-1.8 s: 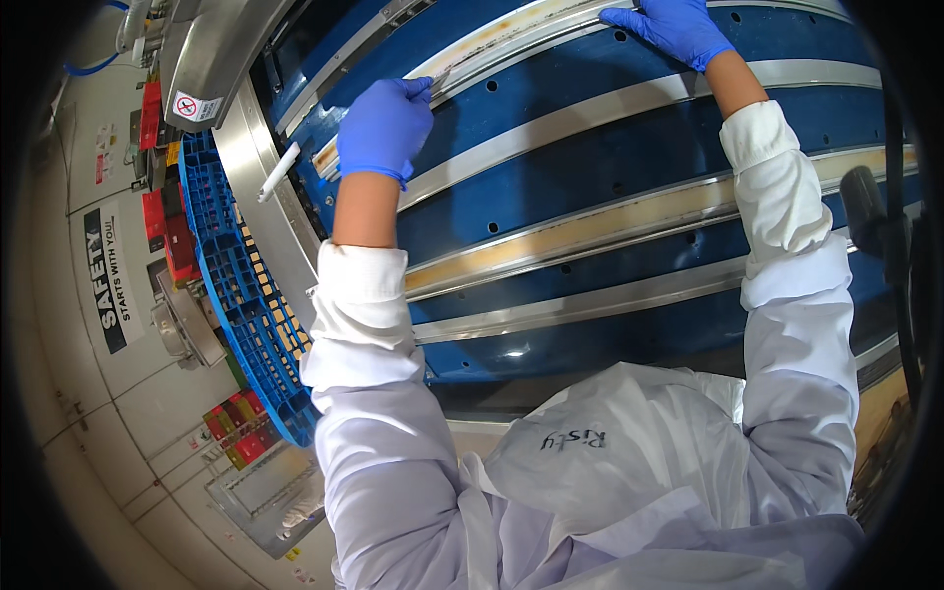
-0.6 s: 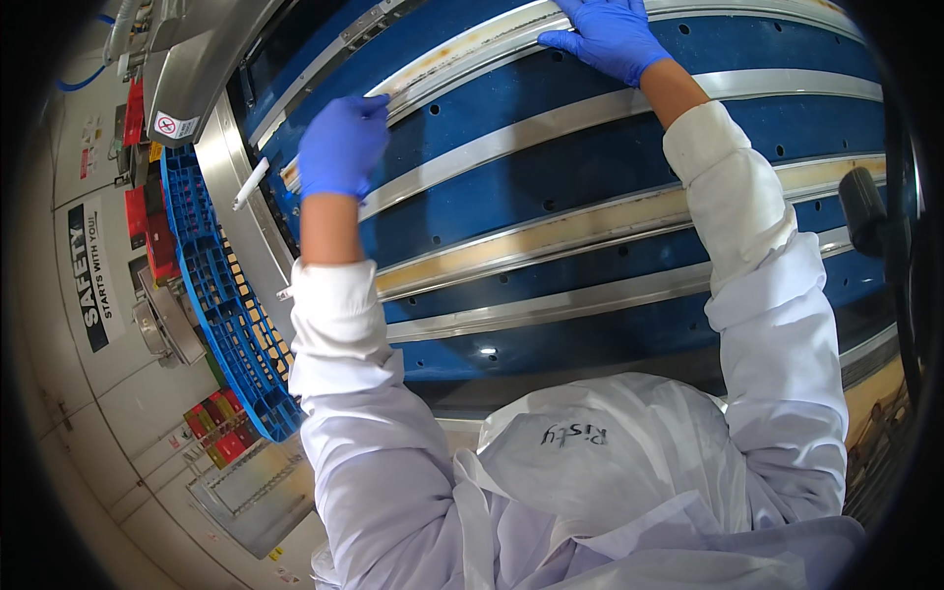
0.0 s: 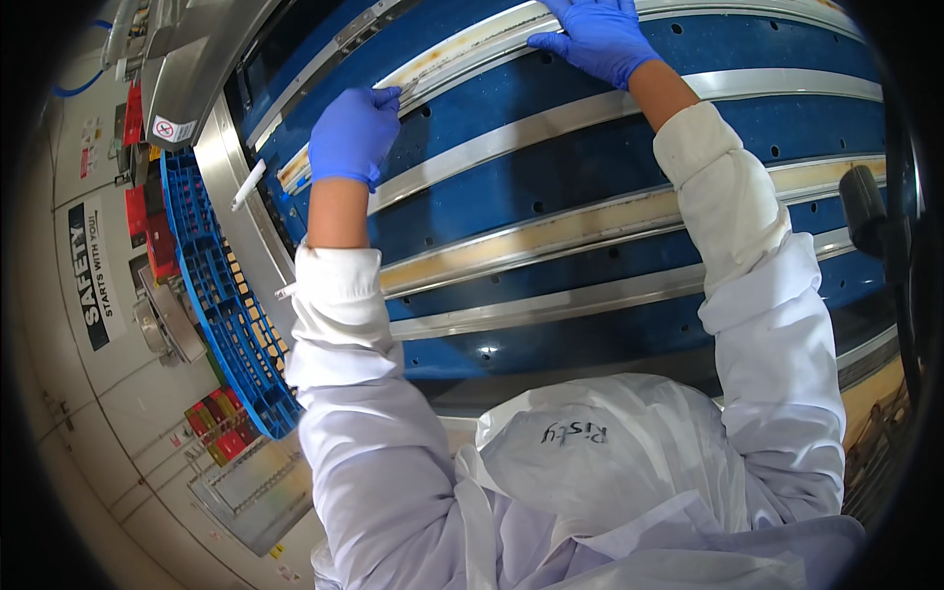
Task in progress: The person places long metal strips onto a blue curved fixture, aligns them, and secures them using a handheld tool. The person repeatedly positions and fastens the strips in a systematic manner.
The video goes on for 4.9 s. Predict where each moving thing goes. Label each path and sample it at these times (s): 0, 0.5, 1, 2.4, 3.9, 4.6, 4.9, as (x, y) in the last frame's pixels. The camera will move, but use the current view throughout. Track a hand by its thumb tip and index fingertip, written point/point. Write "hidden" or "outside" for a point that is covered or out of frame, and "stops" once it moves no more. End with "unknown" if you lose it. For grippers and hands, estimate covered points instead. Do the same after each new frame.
small metal scraper blade: (407, 88) (370, 111) (413, 81) (447, 68) (441, 70) (467, 57) (465, 64)
left hand: (393, 101)/(391, 94) (359, 125)/(356, 119) (403, 94)/(399, 88) (433, 76)/(426, 72) (430, 81)/(428, 75) (455, 73)/(450, 67) (456, 68)/(445, 67)

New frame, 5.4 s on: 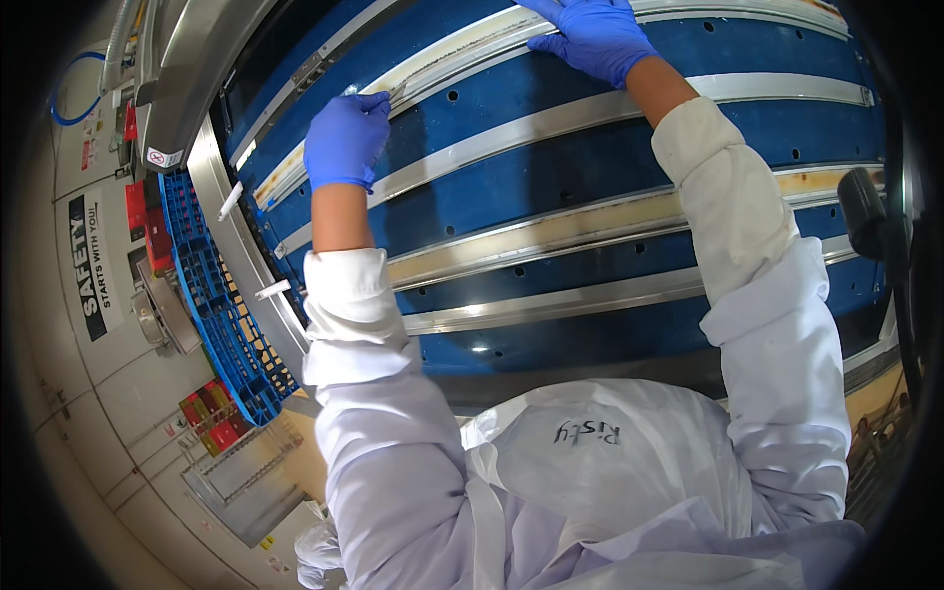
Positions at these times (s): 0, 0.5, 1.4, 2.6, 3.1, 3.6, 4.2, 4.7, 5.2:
small metal scraper blade: (397, 93) (407, 85) (419, 75) (422, 72) (428, 68) (448, 60) (447, 60) (412, 76) (388, 195)
left hand: (384, 102)/(377, 101) (393, 93)/(386, 91) (406, 85)/(399, 85) (409, 81)/(404, 80) (420, 76)/(409, 78) (431, 68)/(424, 67) (428, 68)/(418, 70) (399, 89)/(392, 85) (386, 226)/(378, 195)

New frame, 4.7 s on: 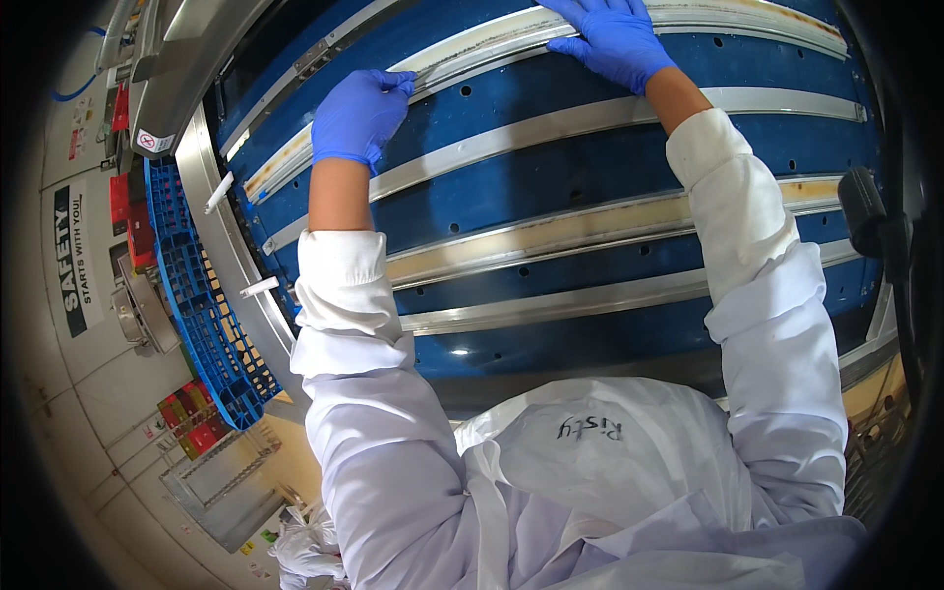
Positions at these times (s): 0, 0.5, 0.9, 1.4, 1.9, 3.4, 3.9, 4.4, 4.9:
small metal scraper blade: (420, 72) (391, 192) (507, 278) (739, 278) (583, 244) (468, 55) (481, 53) (480, 43) (498, 36)
left hand: (407, 84)/(398, 80) (388, 224)/(379, 192) (506, 327)/(487, 288) (687, 323)/(717, 290) (570, 290)/(565, 251) (461, 65)/(450, 65) (469, 61)/(457, 59) (481, 54)/(468, 50) (492, 47)/(479, 44)
right hand: (552, 42)/outside (556, 40)/outside (534, 316)/(499, 265) (794, 219)/(758, 203) (696, 156)/(679, 132) (588, 45)/outside (593, 45)/outside stops

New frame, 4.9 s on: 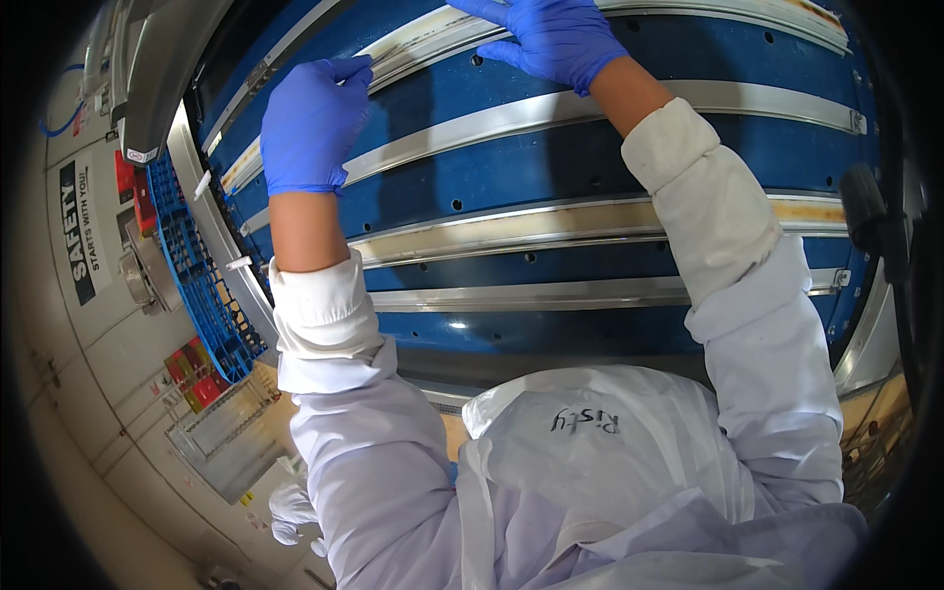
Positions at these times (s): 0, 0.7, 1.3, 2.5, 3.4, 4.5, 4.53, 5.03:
small metal scraper blade: (379, 58) (401, 47) (414, 34) (371, 72) (450, 29) (469, 23) (472, 21) (490, 11)
left hand: (368, 73)/(365, 68) (386, 59)/(380, 53) (409, 50)/(402, 48) (359, 88)/(354, 78) (433, 40)/(422, 36) (457, 26)/(443, 22) (458, 28)/(444, 24) (477, 17)/(463, 13)
right hand: (481, 47)/outside (482, 48)/outside (484, 48)/outside (575, 29)/outside (661, 11)/outside (650, 10)/outside stops

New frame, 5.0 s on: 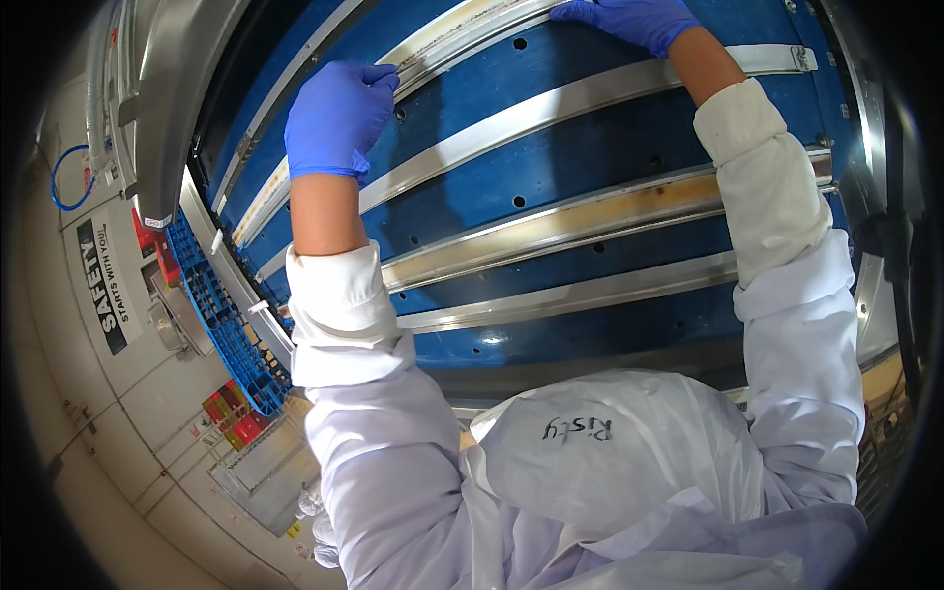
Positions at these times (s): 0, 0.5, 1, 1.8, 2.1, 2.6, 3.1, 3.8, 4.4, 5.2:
small metal scraper blade: (403, 65) (406, 61) (376, 73) (386, 55) (379, 87) (410, 48) (414, 50) (431, 39) (439, 21) (443, 36)
left hand: (391, 75)/(383, 72) (391, 71)/(385, 66) (368, 84)/(363, 76) (375, 67)/(369, 63) (369, 100)/(363, 94) (392, 70)/(387, 60) (399, 65)/(393, 56) (422, 51)/(414, 44) (434, 38)/(432, 31) (427, 52)/(420, 47)

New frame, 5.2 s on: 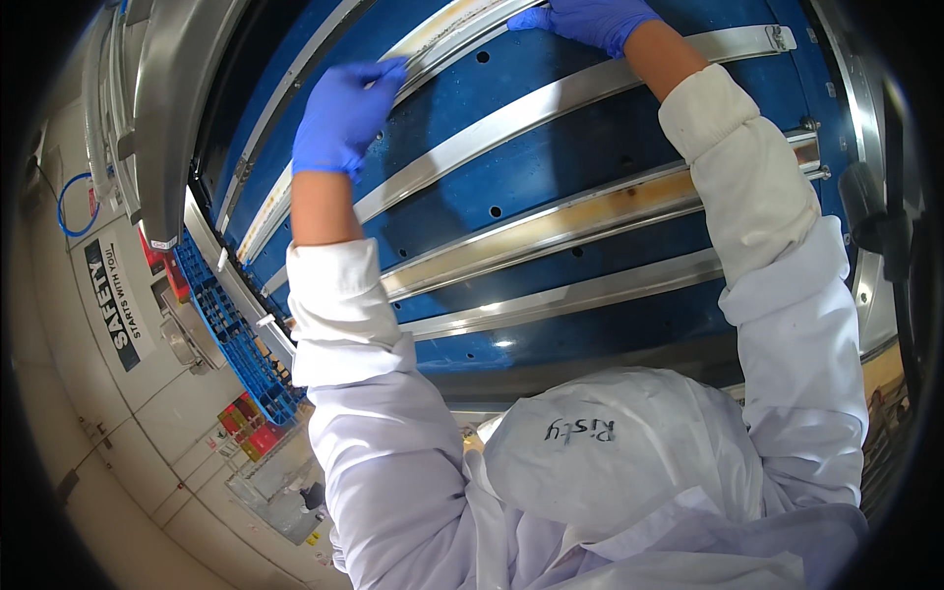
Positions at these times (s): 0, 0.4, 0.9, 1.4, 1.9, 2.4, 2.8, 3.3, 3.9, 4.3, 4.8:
small metal scraper blade: (413, 56) (391, 69) (442, 25) (465, 17) (483, 10) outside (439, 27) (447, 31) (442, 32) (444, 26) (361, 151)
left hand: (398, 74)/(393, 68) (377, 96)/(378, 83) (423, 41)/(424, 26) (442, 28)/(441, 16) (465, 25)/(459, 18) (482, 11)/(477, 4) (426, 43)/(424, 29) (429, 47)/(426, 39) (427, 46)/(424, 34) (431, 34)/(431, 28) (351, 176)/(350, 158)
right hand: (510, 22)/outside (522, 18)/outside outside stops

